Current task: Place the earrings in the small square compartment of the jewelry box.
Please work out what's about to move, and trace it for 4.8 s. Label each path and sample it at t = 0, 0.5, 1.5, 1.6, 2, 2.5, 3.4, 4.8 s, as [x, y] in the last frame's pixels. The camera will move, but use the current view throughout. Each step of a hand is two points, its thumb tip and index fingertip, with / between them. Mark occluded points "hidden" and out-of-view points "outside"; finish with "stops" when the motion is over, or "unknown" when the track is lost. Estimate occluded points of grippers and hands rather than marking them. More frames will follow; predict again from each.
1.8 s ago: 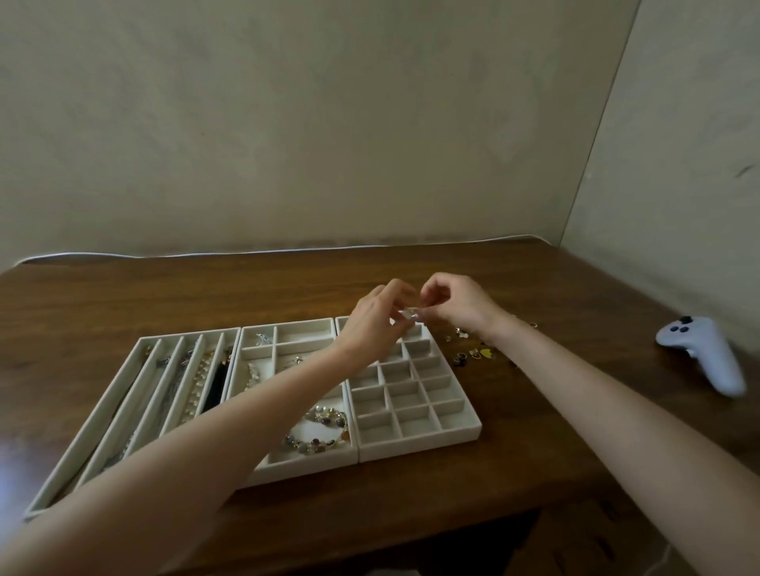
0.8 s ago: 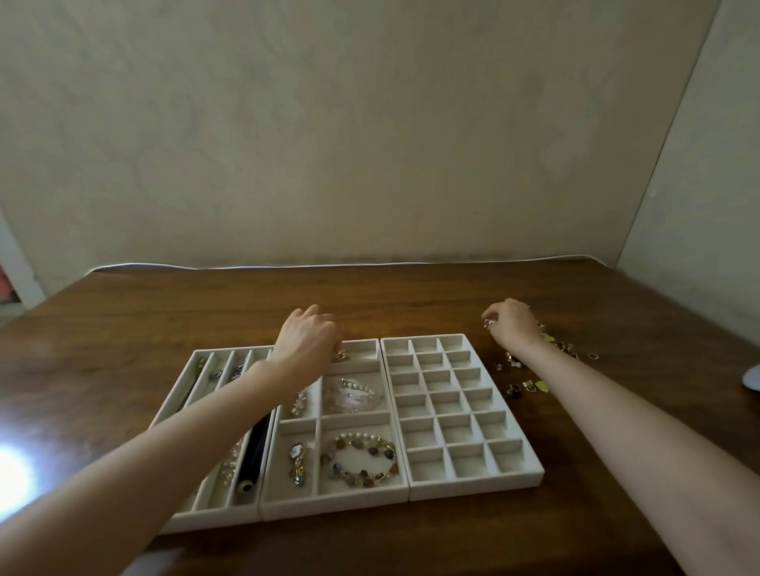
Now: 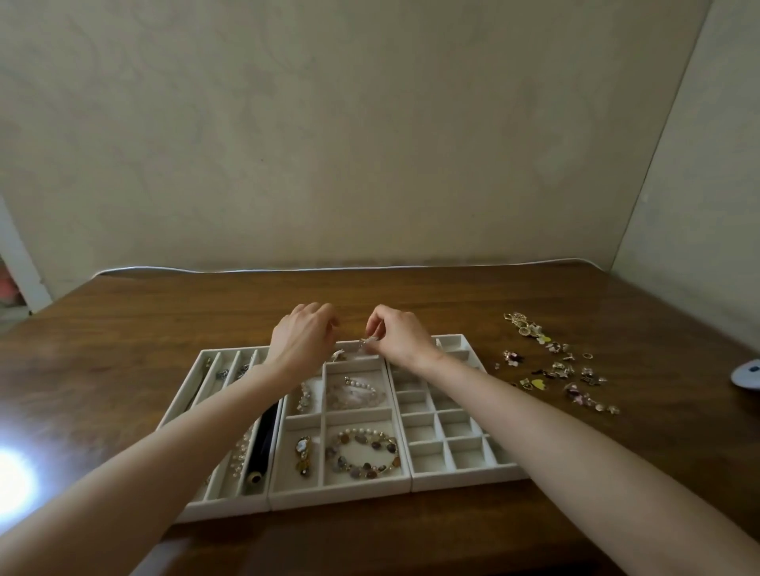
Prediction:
dark red and black earring: [512, 357] [512, 357] [511, 355] [511, 355] [479, 334] [468, 337] hidden [456, 337]
dark red and black earring: [582, 400] [582, 400] [582, 400] [582, 400] [582, 400] [582, 400] [582, 400] [457, 344]
left hand: [339, 321]/[336, 317] [344, 309]/[342, 309] [421, 314]/[423, 311] [423, 316]/[425, 312] [469, 339]/[467, 321] [460, 337]/[465, 333] [491, 331]/[482, 327] [452, 338]/[449, 333]
right hand: [362, 345]/[367, 334] [381, 325]/[385, 327] [509, 356]/[506, 351] [508, 354]/[506, 350] [477, 335]/[475, 326] [471, 340]/[469, 331] [536, 302]/[530, 299] [529, 336]/[526, 334]

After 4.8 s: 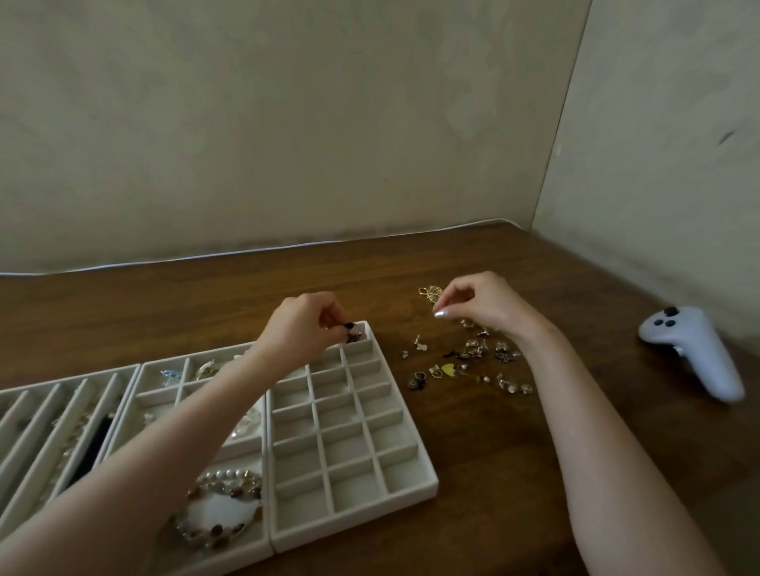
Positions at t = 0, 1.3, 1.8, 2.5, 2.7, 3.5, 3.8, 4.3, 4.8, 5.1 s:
yellow earring: [449, 369] [447, 369] [433, 337] [363, 357] stops
yellow earring: [457, 314] [457, 314] [457, 314] [457, 314] [457, 314] [463, 308] [397, 313] [356, 360] stops
round gold ring earring: [438, 308] [438, 308] [438, 308] [438, 308] [438, 308] [438, 308] [438, 308] [438, 308] [443, 311] [392, 303]
left hand: [350, 328]/[346, 324] [344, 299]/[351, 298] [331, 324]/[346, 326] [338, 315]/[349, 313] [349, 319]/[360, 315] [346, 313]/[355, 313] [335, 310]/[344, 309] [326, 315]/[342, 314] [329, 312]/[343, 312] [304, 305]/[323, 299]
right hand: [439, 315]/[436, 312] [447, 378]/[446, 366] [426, 331]/[428, 332] [439, 286]/[439, 284] [471, 292]/[471, 291] [454, 300]/[457, 298] [392, 305]/[392, 302] [442, 290]/[439, 287] [445, 301]/[447, 300] [391, 297]/[389, 293]

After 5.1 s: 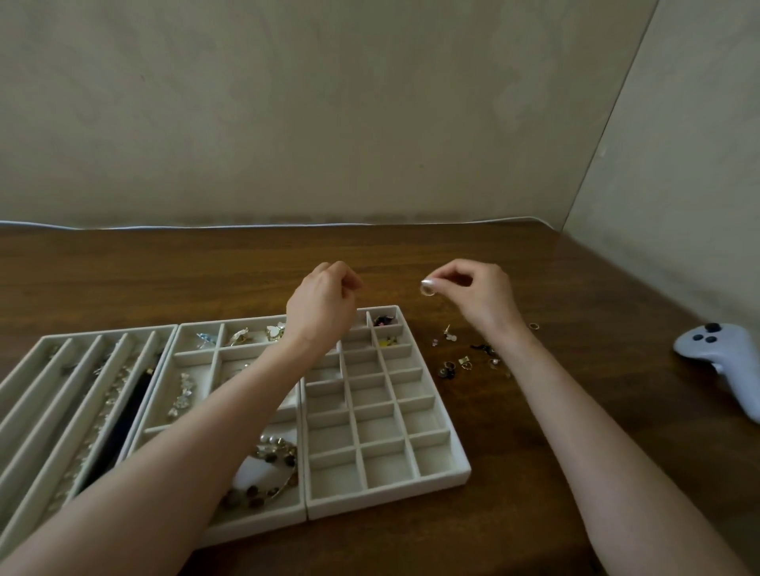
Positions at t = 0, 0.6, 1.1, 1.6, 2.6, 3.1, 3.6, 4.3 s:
round gold ring earring: [427, 290] [358, 325] stops
round gold ring earring: [470, 300] [464, 300] [460, 300] [451, 300] [348, 326] stops
gold hoop earring: hidden hidden [463, 291] [463, 291] [463, 291] [456, 296] [402, 285] [377, 301]
left hand: [339, 283]/[358, 279] [329, 286]/[346, 277] [339, 287]/[354, 281] [338, 285]/[354, 282] [346, 289]/[366, 287] [351, 287]/[370, 287] [386, 294]/[387, 281] [370, 292]/[380, 288]
right hand: [427, 283]/[425, 280] [414, 281]/[412, 276] [464, 295]/[467, 296] [445, 296]/[450, 295] [476, 286]/[472, 284] [453, 293]/[456, 296] [411, 291]/[403, 282] [474, 288]/[463, 278]

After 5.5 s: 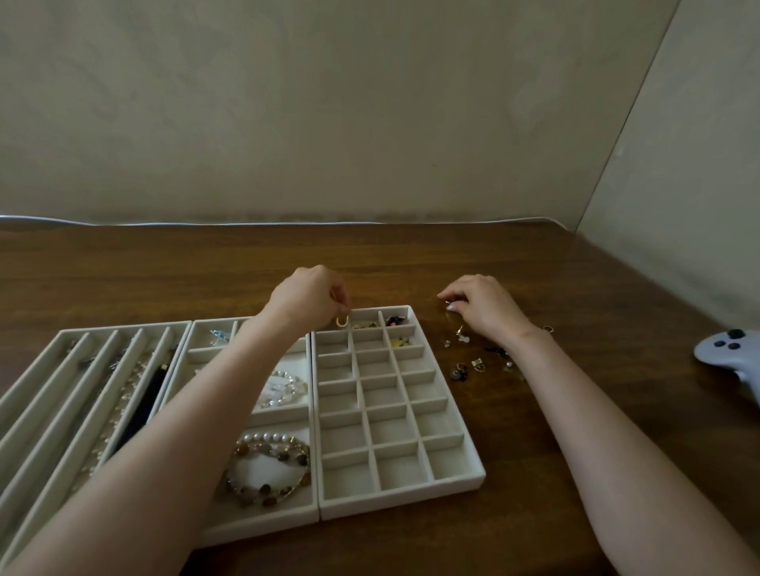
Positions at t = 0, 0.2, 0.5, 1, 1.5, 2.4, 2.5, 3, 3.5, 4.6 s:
gold hoop earring: [450, 305] [453, 306] [450, 307] [398, 294] [334, 322] hidden hidden hidden hidden [330, 328]
small gold earring: hidden hidden hidden hidden [488, 294] [491, 302] [492, 303] [436, 283] [386, 302] [328, 345]
left hand: [347, 306]/[348, 306] [345, 315]/[346, 316] [343, 277]/[348, 273] [395, 302]/[387, 296] [343, 307]/[340, 308] [377, 276]/[378, 268] [376, 277]/[378, 270] [397, 285]/[393, 273] [381, 298]/[381, 295] [347, 314]/[336, 316]
right hand: [449, 304]/[436, 291] [451, 301]/[438, 294] [445, 307]/[433, 298] [404, 294]/[401, 284] [493, 288]/[488, 277] [496, 295]/[493, 291] [494, 297]/[494, 294] [442, 285]/[443, 277] [421, 287]/[412, 282] [488, 287]/[466, 273]

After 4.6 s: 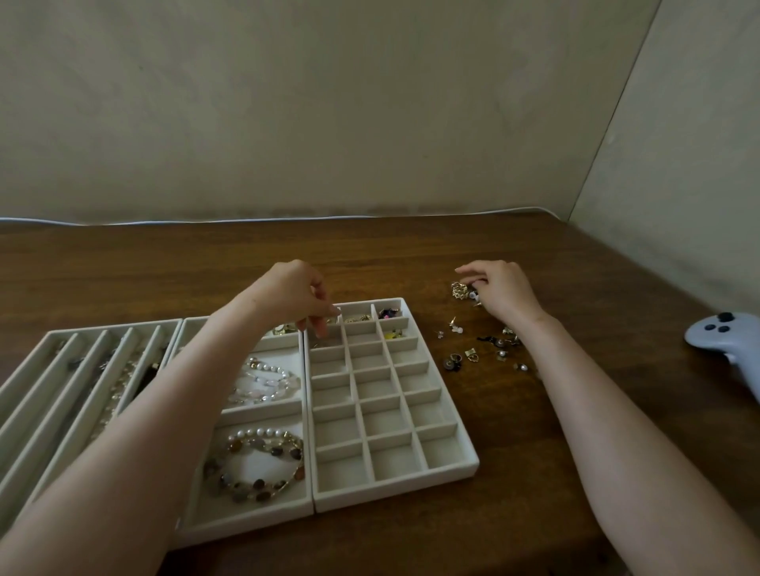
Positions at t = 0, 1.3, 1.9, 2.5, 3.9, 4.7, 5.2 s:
small gold earring: hidden [445, 295] [452, 292] [387, 295] [325, 343] stops
gold filigree earring: [460, 290] [438, 300] [436, 303] hidden [370, 323] [370, 334] [370, 334]
gold filigree earring: [456, 293] [431, 304] [428, 306] [428, 306] hidden [427, 309] [382, 298]
left hand: [340, 308]/[328, 310] [361, 264]/[346, 286] [372, 268]/[360, 289] [387, 295]/[381, 289] [341, 274]/[339, 276] [351, 279]/[341, 288] [346, 276]/[340, 286]
right hand: [480, 278]/[459, 265] [450, 301]/[442, 288] [452, 294]/[456, 288] [387, 295]/[382, 295] [370, 332]/[359, 305] [424, 316]/[410, 301] [381, 301]/[375, 282]

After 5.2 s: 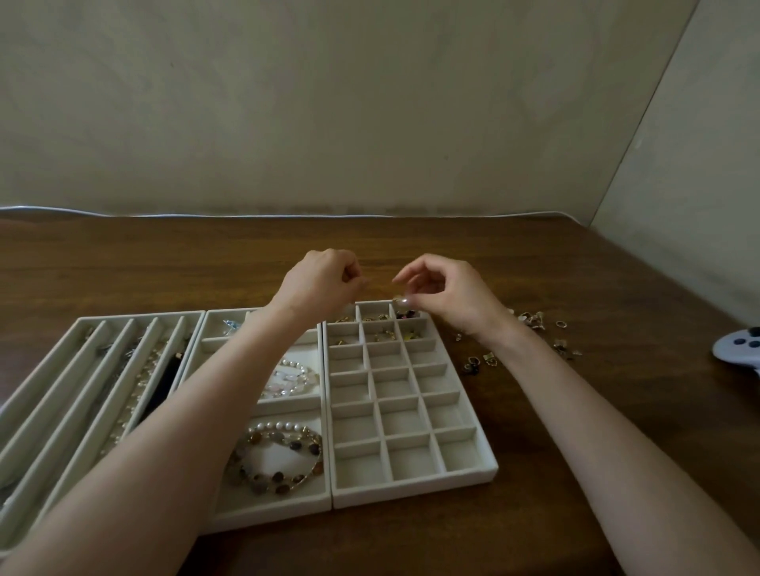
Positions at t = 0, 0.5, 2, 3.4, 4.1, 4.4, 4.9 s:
gold filigree earring: [401, 298] [375, 323] [374, 337] hidden hidden hidden hidden
white and gold stud earring: hidden hidden [439, 317] [428, 353] stops
left hand: [366, 274]/[360, 284] [367, 276]/[359, 284] [385, 288]/[375, 295] [422, 303]/[423, 302] stops
right hand: [400, 301]/[395, 282] [374, 322]/[369, 301] [441, 316]/[440, 312] [554, 305]/[548, 301] [537, 312]/[539, 309] [533, 306]/[533, 303] [504, 304]/[512, 307]

